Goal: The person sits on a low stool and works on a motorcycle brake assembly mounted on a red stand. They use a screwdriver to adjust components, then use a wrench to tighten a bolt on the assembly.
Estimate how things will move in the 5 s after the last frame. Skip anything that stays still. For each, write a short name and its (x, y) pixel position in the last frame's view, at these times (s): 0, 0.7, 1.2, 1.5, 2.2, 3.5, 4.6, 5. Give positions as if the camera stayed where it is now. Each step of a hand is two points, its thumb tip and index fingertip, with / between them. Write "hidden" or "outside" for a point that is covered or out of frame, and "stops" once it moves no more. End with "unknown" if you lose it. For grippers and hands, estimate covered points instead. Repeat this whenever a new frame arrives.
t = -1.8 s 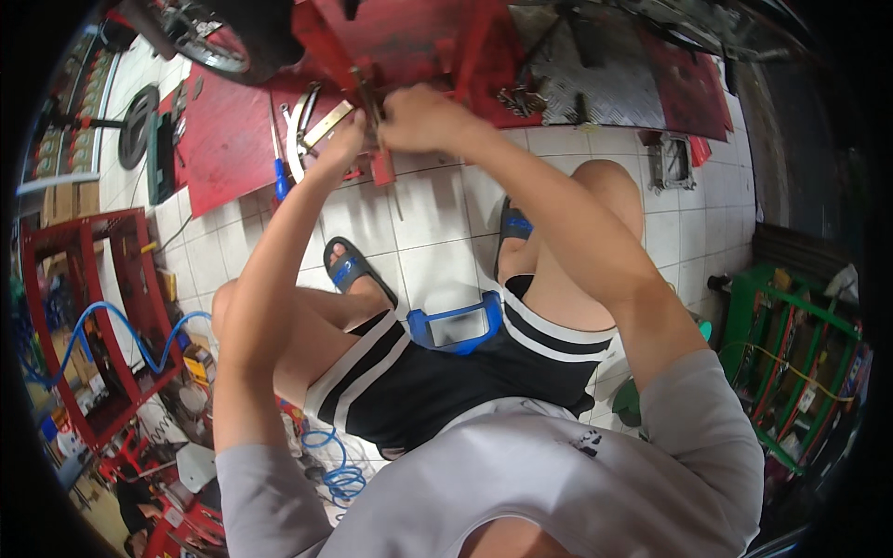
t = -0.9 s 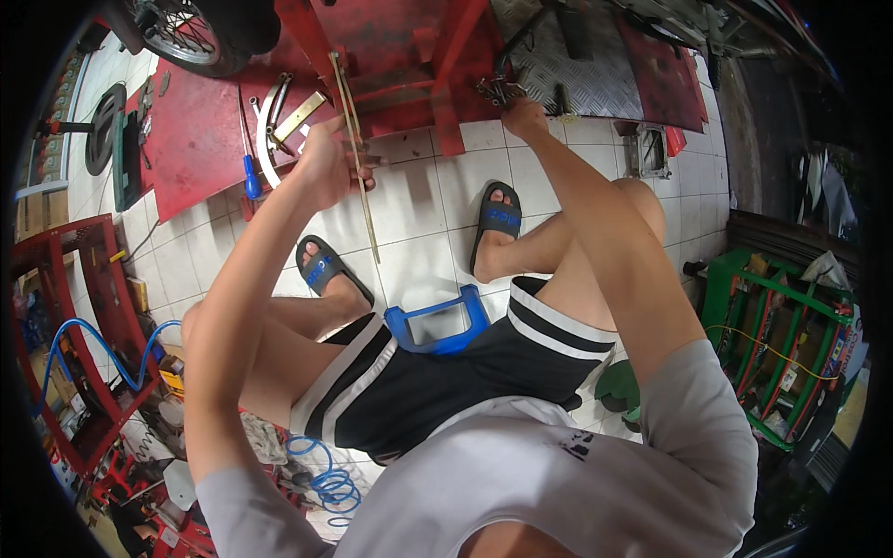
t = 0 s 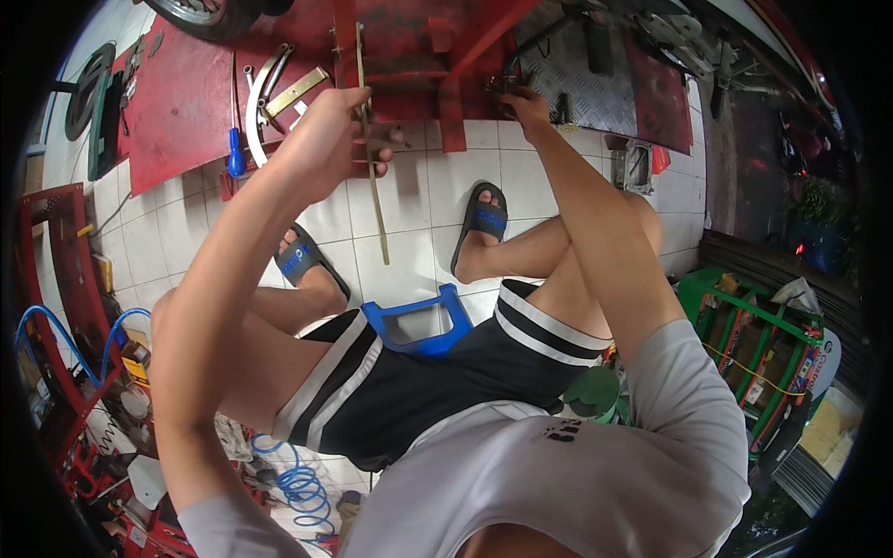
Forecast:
small metal washer: hidden hidden hidden (447, 118) (398, 114) hidden hidden (399, 84)
left hand: (366, 89)/(383, 113) (368, 82)/(383, 113) (364, 73)/(378, 98) (389, 78)/(384, 53) (392, 117)/(388, 102) (272, 89)/(268, 85) (329, 93)/(330, 82) (399, 87)/(399, 73)
right hand: (502, 93)/(505, 88) (501, 107)/(506, 100) (478, 104)/(483, 102) (450, 114)/(442, 120) (417, 126)/(416, 121) (498, 104)/(502, 95) (474, 120)/(479, 110) (421, 89)/(419, 78)

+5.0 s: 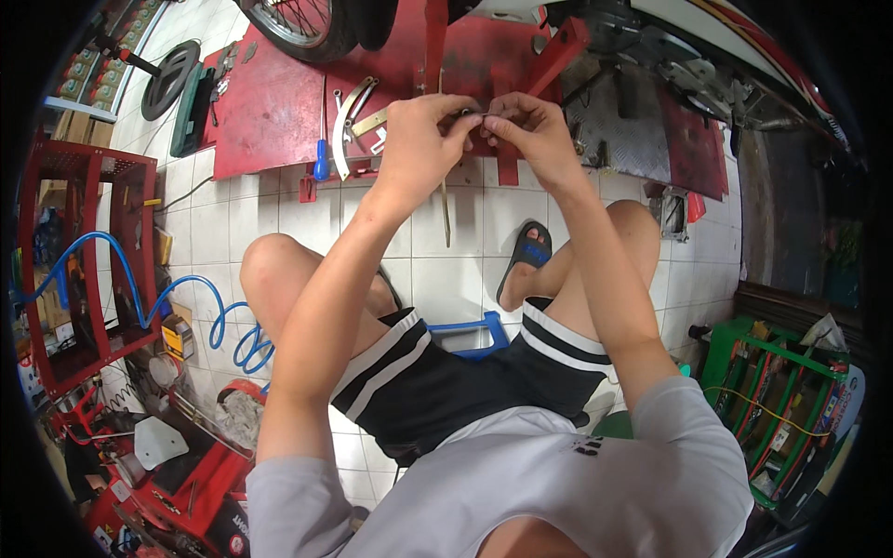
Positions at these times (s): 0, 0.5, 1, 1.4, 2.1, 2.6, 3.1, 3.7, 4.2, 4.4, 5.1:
long curved brass bar: (444, 181) (444, 181) (444, 181) (444, 181) (429, 157) (424, 153) (421, 140) (421, 146) (426, 148) stops
short metal bolt: (484, 116) (481, 113) (479, 116) (488, 113) (450, 131) (443, 125) stops
left hand: (475, 118)/(475, 108) (463, 112)/(461, 105) (471, 120)/(469, 113) (465, 113)/(473, 109) (427, 125)/(427, 152) (426, 126)/(433, 147) (421, 126)/(431, 143) (418, 126)/(428, 146) (424, 126)/(438, 143) (428, 124)/(439, 143) (430, 127)/(434, 156)
right hand: (489, 122)/(488, 114) (488, 120)/(481, 104) (482, 124)/(481, 107) (494, 120)/(490, 107) (459, 122)/(451, 120) (447, 124)/(438, 123) (444, 125)/(437, 122) (448, 127)/(441, 121) (449, 127)/(447, 126) (448, 125)/(447, 127) (444, 121)/(444, 123)

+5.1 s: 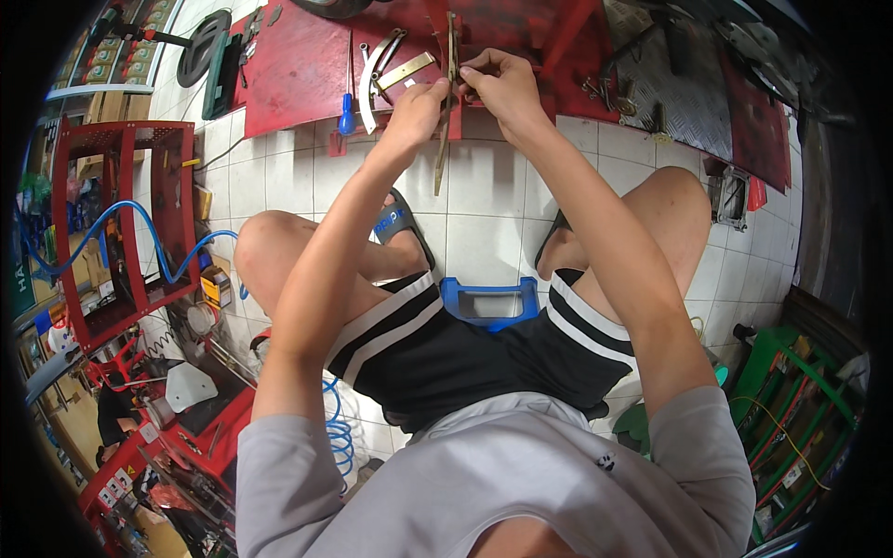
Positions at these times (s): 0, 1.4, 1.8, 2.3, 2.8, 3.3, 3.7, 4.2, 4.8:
long curved brass bar: (449, 100) (444, 79) (448, 103) (444, 94) (451, 103) (448, 101) stops
left hand: (446, 77)/(452, 108) (441, 62)/(456, 88) (443, 81)/(457, 101) (440, 77)/(456, 92) (449, 85)/(456, 97) (456, 92)/(450, 78) stops

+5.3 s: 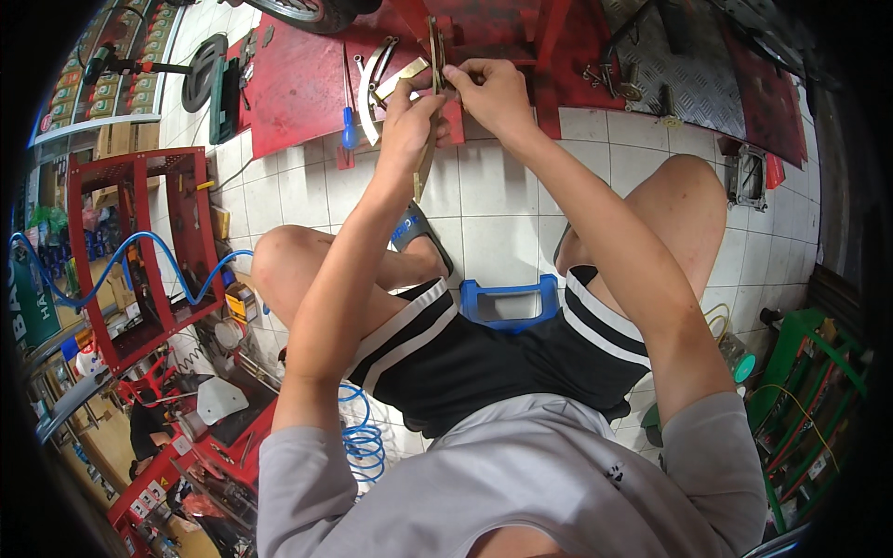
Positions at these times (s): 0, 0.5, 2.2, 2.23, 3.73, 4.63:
right hand: (448, 71)/(453, 80) (449, 78)/(448, 77) (453, 70)/(459, 78) (454, 70)/(460, 77) (471, 61)/(462, 89) (457, 74)/(459, 79)

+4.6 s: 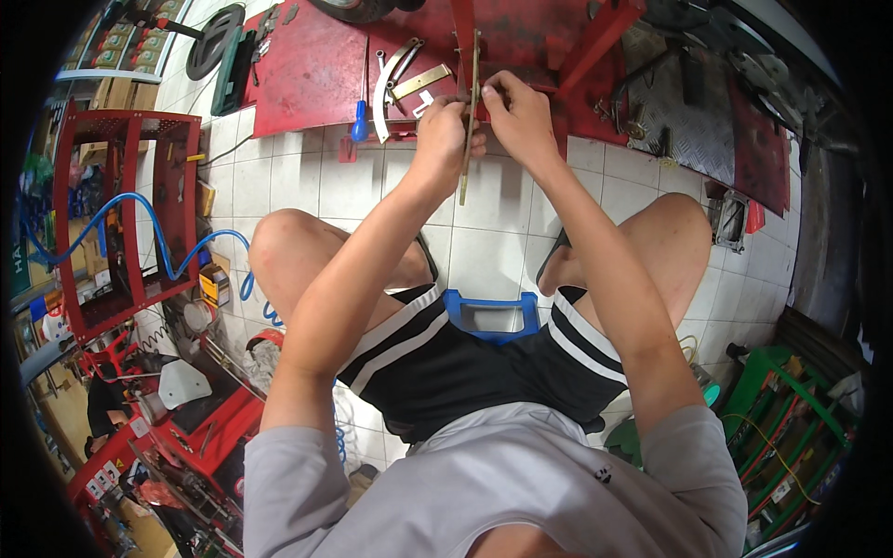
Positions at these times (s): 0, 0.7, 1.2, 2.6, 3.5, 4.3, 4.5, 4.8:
left hand: (465, 106)/(470, 103) (473, 108)/(475, 107) (468, 107)/(472, 102) (463, 89)/(466, 84) (463, 91)/(459, 83) (469, 81)/(472, 96) (468, 84)/(467, 88) (466, 91)/(461, 85)
right hand: (489, 89)/(489, 93) (487, 89)/(488, 91) (487, 81)/(488, 99) (477, 110)/(483, 94) stops

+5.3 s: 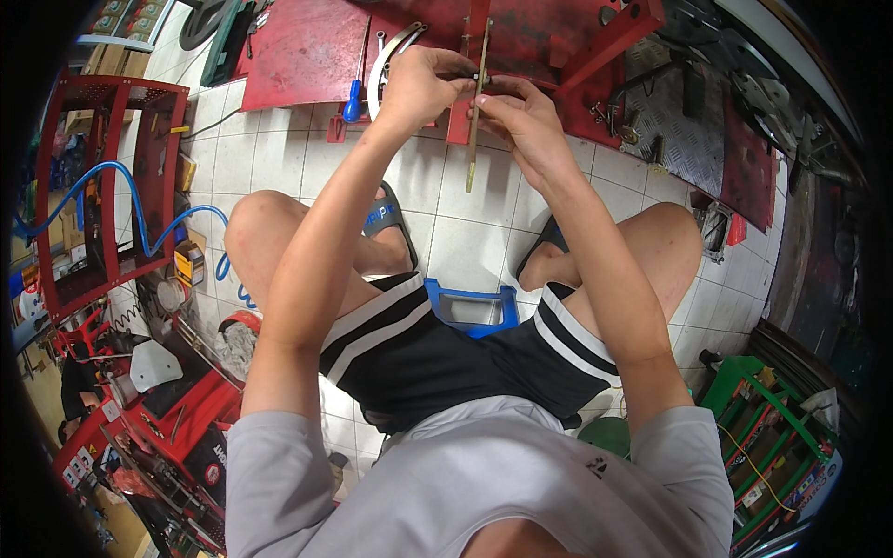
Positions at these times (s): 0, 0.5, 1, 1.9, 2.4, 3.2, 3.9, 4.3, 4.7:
long curved brass bar: (477, 105) (476, 105) (479, 105) (476, 105) (492, 104) (480, 85) (485, 100) stops
left hand: (469, 81)/(471, 69) (459, 61)/(461, 56) (472, 74)/(457, 63) (472, 75)/(468, 81) (482, 75)/(477, 74) (509, 82)/(478, 55) (385, 141)/(373, 125) (386, 128)/(372, 116) (405, 130)/(391, 117)
right hand: (482, 97)/(488, 84) (480, 99)/(489, 84) (482, 99)/(491, 86) (475, 106)/(485, 91) (490, 105)/(496, 88) (535, 240)/(536, 212) (618, 158)/(617, 157) (603, 115)/(609, 117) (600, 113)/(603, 109)

